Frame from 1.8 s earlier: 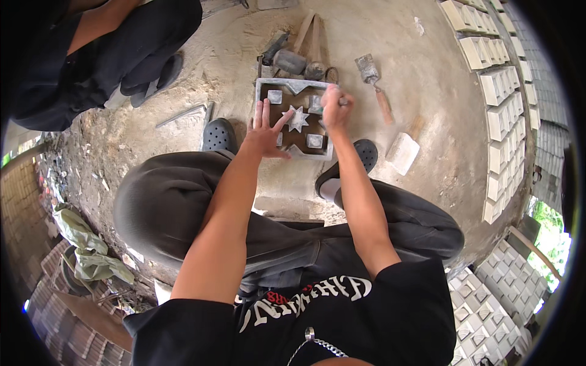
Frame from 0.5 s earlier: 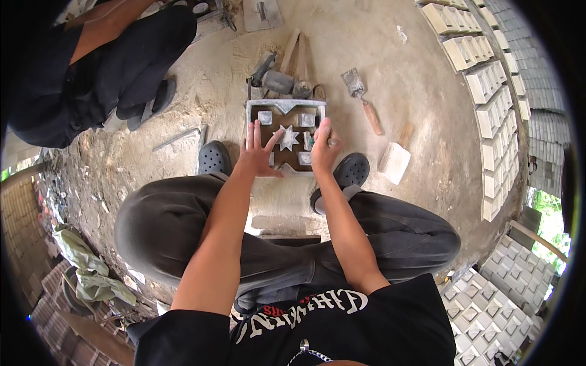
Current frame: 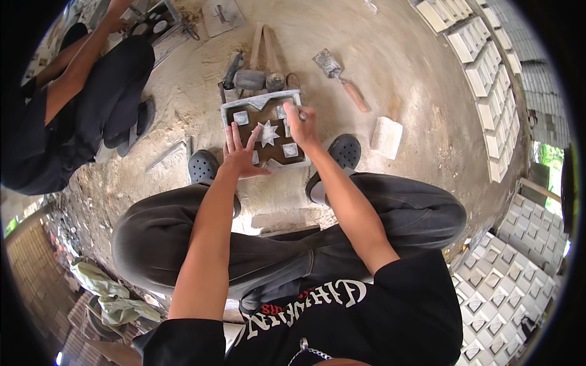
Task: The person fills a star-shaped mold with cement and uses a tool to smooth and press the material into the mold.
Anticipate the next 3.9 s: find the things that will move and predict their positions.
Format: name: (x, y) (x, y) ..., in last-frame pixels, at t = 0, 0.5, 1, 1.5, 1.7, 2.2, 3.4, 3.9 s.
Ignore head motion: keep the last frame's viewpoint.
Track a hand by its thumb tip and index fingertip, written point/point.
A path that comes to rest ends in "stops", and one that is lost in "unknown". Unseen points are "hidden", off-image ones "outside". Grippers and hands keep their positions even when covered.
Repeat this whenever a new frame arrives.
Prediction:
metal tamping tool with green shaft: (295, 120) (303, 127) (297, 128) (305, 133) (305, 134) (314, 146) (303, 170) (304, 170)
right hand: (289, 103)/(294, 121) (299, 105)/(304, 125) (290, 114)/(292, 127) (301, 120)/(306, 136) (304, 119)/(306, 135) (316, 130)/(313, 146) (291, 169)/(305, 171) (292, 173)/(303, 174)

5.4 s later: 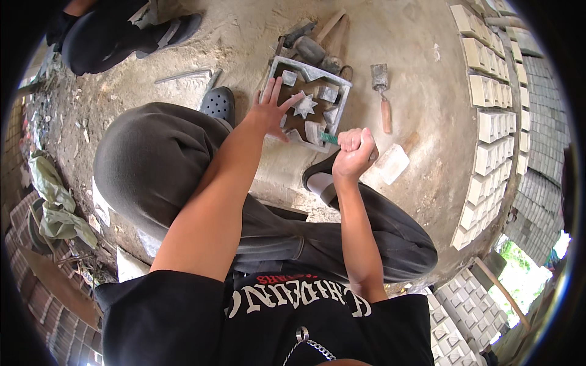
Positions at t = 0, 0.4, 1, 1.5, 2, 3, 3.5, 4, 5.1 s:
metal tamping tool with green shaft: (337, 141) (326, 134) (324, 130) (322, 125) (319, 132) (319, 133) (316, 128) (308, 127) (321, 130)
right hand: (364, 130)/(355, 147) (340, 121)/(329, 142) (334, 111)/(322, 127) (335, 109)/(323, 126) (333, 115)/(318, 129) (321, 121)/(316, 134) (323, 115)/(318, 131) (310, 116)/(308, 131) (338, 116)/(333, 131)

